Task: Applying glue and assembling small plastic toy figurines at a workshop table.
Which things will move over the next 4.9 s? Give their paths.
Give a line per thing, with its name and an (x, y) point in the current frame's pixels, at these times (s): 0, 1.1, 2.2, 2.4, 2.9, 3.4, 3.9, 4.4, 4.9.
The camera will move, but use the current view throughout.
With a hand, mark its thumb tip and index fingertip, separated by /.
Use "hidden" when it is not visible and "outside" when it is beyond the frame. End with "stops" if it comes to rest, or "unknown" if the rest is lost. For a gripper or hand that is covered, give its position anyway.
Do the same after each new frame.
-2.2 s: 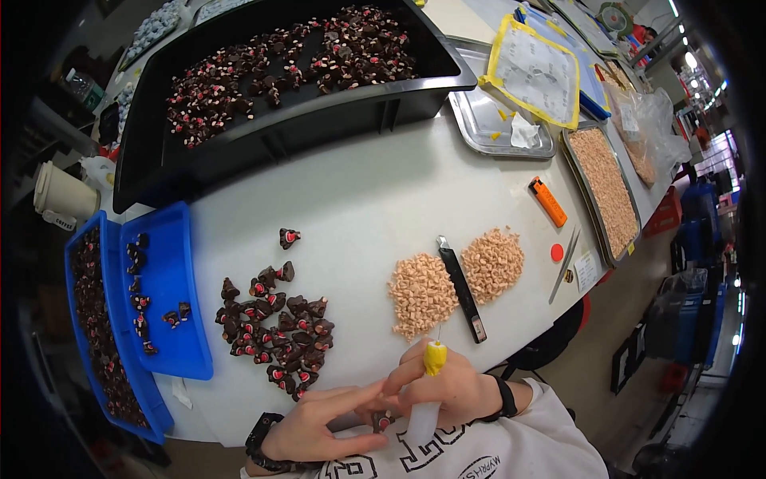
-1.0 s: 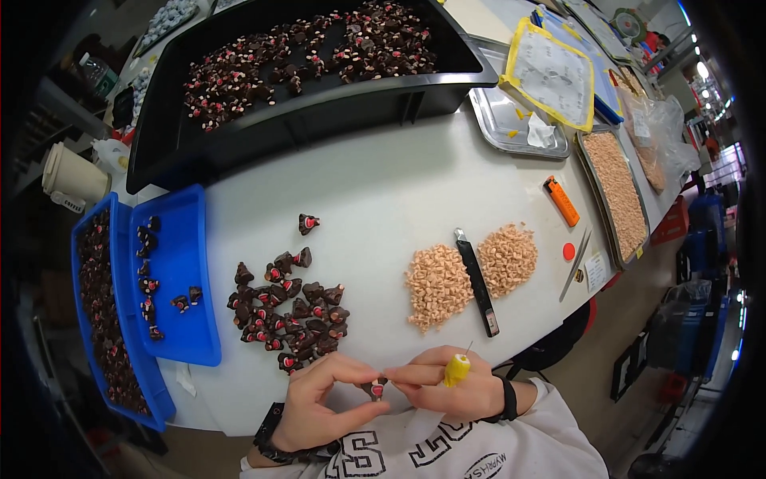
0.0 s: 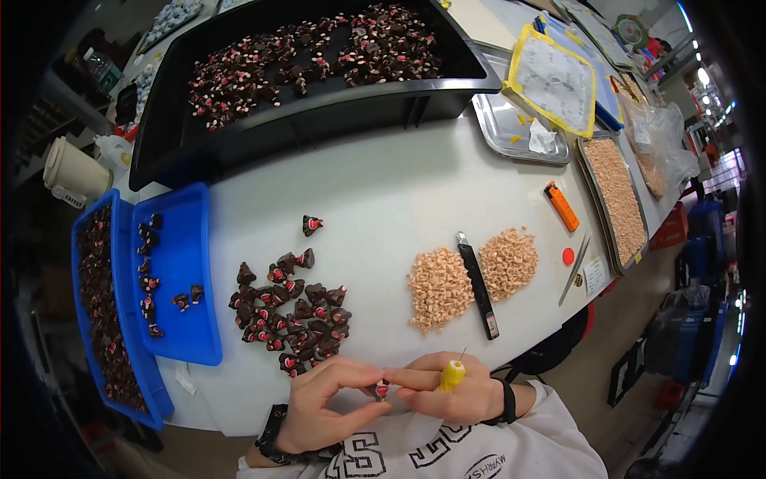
glue bottle with yellow needle cap: (449, 383) (436, 368) (407, 382) (381, 382) (376, 385) (386, 384) (390, 379) stops
small brown toy figurine: (378, 389) (319, 383) (172, 311) stops
orange lighter: (561, 206) (561, 206) (561, 206) (561, 206) (556, 195) (455, 357) (456, 344) (460, 340) (462, 341)
left hand: (387, 403)/(377, 376) (343, 402)/(330, 365) (389, 412)/(368, 340) (379, 411)/(346, 335) (374, 412)/(371, 365) (383, 415)/(382, 364) (386, 412)/(384, 363) stops
right hand: (407, 396)/(406, 391) (413, 386)/(395, 375) (404, 395)/(380, 372) (441, 399)/(442, 358) (562, 206)/(563, 189) (422, 378)/(447, 348) (428, 355)/(456, 321) (431, 348)/(460, 318) (432, 348)/(463, 317)

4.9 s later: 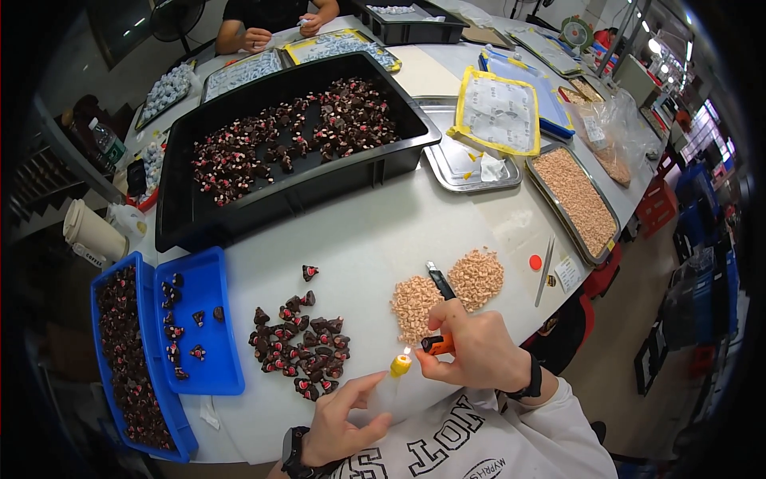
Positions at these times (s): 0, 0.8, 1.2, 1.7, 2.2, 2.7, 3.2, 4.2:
glue bottle with yellow needle cap: (389, 387) (371, 382) (362, 380) (380, 352) (403, 342) (406, 342) (403, 350) (382, 232)
orange lighter: (442, 345) (438, 347) (533, 239) (513, 232) stops
right hand: (418, 354)/(437, 324) (416, 356)/(433, 322) (524, 250)/(537, 223) (419, 394)/(430, 370) (382, 365)/(403, 356) (385, 362)/(408, 358) (392, 378)/(407, 361) (570, 281)/(568, 268)

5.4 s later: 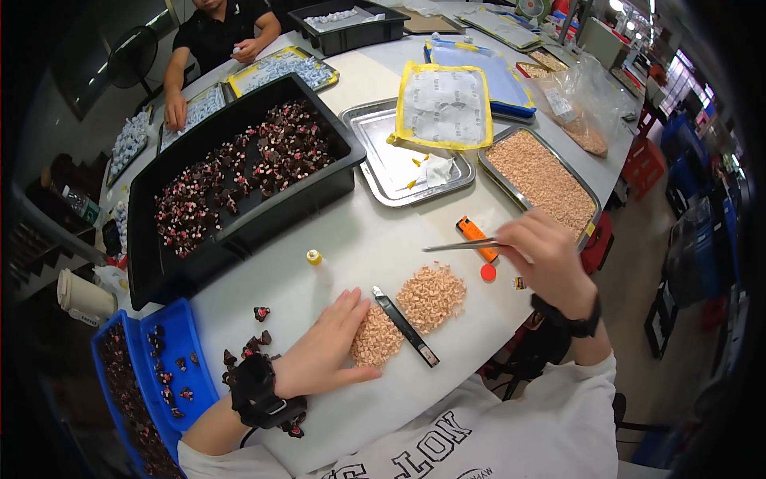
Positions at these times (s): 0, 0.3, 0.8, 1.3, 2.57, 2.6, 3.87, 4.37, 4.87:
metal tweezers: (467, 245) (425, 255) (418, 277) (418, 281) (423, 290) (424, 290) (441, 276) (448, 289) (449, 293)
black utility knife: (406, 327) (406, 327) (406, 327) (406, 327) (406, 327) (406, 327) (418, 333) (422, 334) (427, 335)
pile of small beige plastic parts: (431, 297) (431, 297) (431, 301) (431, 301) (435, 309) (436, 310) (447, 312) stops
left hand: (379, 373)/(369, 303) (382, 373)/(377, 308) (381, 357)/(382, 307) (416, 400)/(417, 336) (427, 366)/(394, 284) (429, 366)/(397, 284) (431, 365)/(416, 284) stops
right hand: (513, 247)/(514, 241) (454, 257)/(441, 247) (457, 267)/(443, 264) (456, 270)/(445, 267) (465, 281)/(449, 278) (464, 281)/(448, 278) (484, 279)/(467, 270) (487, 304)/(474, 294) (487, 306)/(474, 295)

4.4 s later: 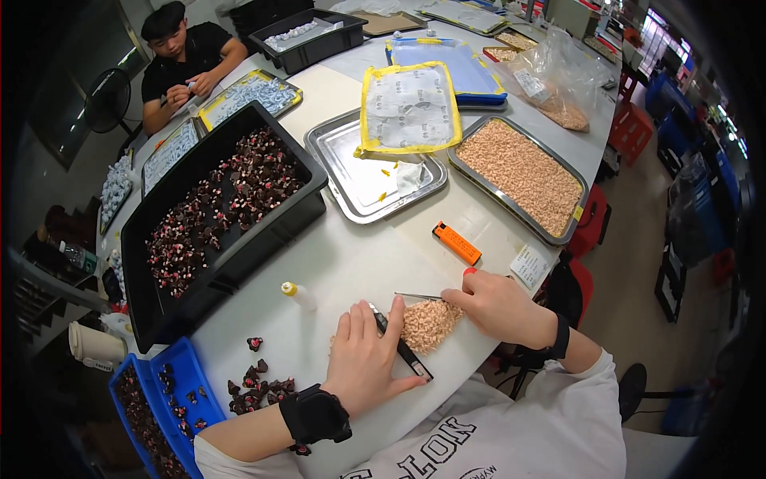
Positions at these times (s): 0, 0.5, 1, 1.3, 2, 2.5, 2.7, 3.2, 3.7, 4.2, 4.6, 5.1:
metal tweezers: (429, 297) (430, 301) (421, 297) (417, 300) (422, 308) (430, 310) (435, 307) (457, 299) (451, 305) (507, 241) (493, 243) (475, 251)
black utility knife: (403, 348) (408, 349) (407, 348) (407, 349) (412, 355) (415, 359) (414, 359) (420, 366) (425, 374) (406, 363) stops
pile of small beige plastic parts: (429, 323) (430, 326) (427, 326) (427, 326) (432, 330) (436, 333) (435, 333) (431, 340) stops
left hand: (422, 377)/(394, 300) (425, 377)/(397, 300) (412, 374)/(382, 300) (404, 369)/(380, 298) (409, 372)/(394, 310) (413, 376)/(403, 314) (411, 378)/(394, 318) (422, 402)/(413, 342) (438, 407)/(423, 338) (438, 473)/(457, 408) unknown
right hand: (471, 307)/(456, 298) (472, 308)/(455, 299) (459, 299)/(445, 293) (454, 300)/(437, 292) (459, 300)/(447, 296) (470, 303)/(451, 300) (473, 302)/(458, 297) (494, 318)/(477, 302) (489, 325)/(474, 309) (536, 271)/(528, 255) (516, 268)/(514, 251) (491, 274)/(488, 252)

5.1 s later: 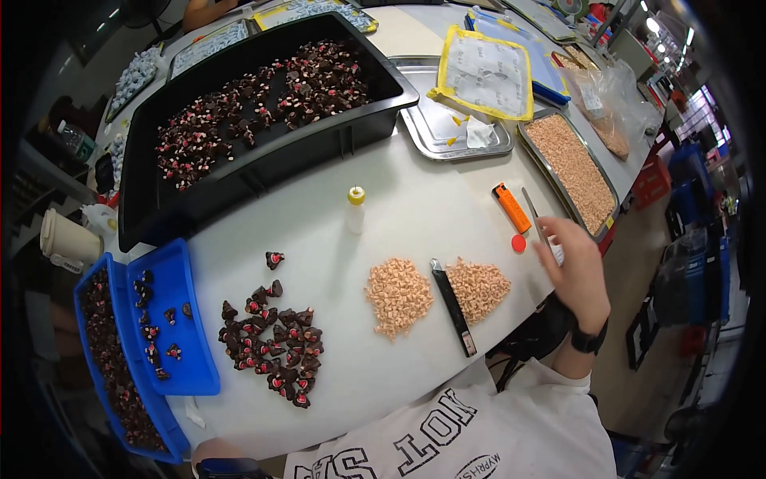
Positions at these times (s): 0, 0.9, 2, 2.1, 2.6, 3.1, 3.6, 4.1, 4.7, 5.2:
metal tweezers: (535, 218) (410, 242) (372, 282) (373, 288) (377, 310) (377, 311) (378, 314) (544, 215) stops
pile of small beige plastic parts: (399, 296) (399, 296) (392, 307) (392, 312) (390, 332) (392, 329) (397, 328) (407, 317) (420, 308) (399, 325)
right hand: (543, 244)/(547, 222) (457, 249)/(459, 237) (413, 273)/(407, 270) (415, 280)/(410, 276) (422, 308)/(417, 303) (420, 308)/(421, 303) (433, 303)/(440, 299) (570, 239)/(575, 237) (539, 283)/(549, 267) (466, 341)/(468, 316)

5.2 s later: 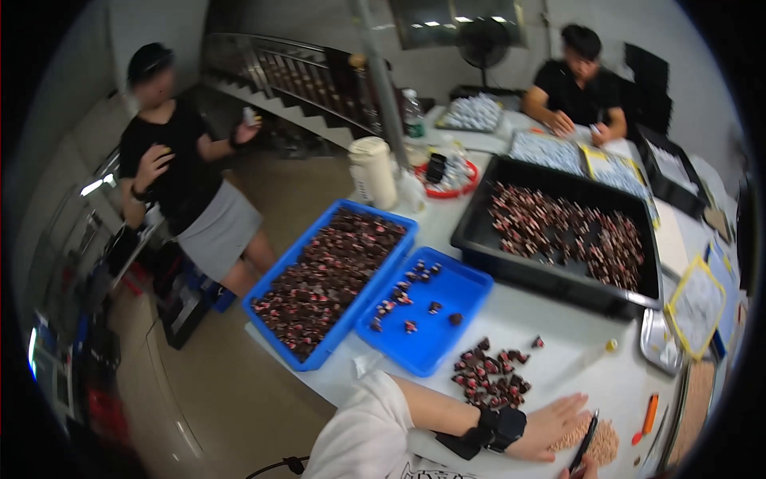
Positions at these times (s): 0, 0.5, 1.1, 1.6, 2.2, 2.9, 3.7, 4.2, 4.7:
left hand: (551, 454)/(586, 409) (518, 468)/(550, 401) (266, 365)/(257, 346) (310, 380)/(284, 369) (358, 388)/(326, 378) (332, 385)/(309, 374) (365, 449)/(345, 424) outside/(329, 464) outside/(297, 477)
right hand: (568, 471)/(585, 456) (571, 464)/(586, 449) (560, 454)/(562, 449) (548, 448)/(554, 439) (550, 445)/(555, 435) (548, 476)/(565, 460) (636, 393)/(650, 376) (470, 182)/(476, 171) (434, 177)/(439, 170)

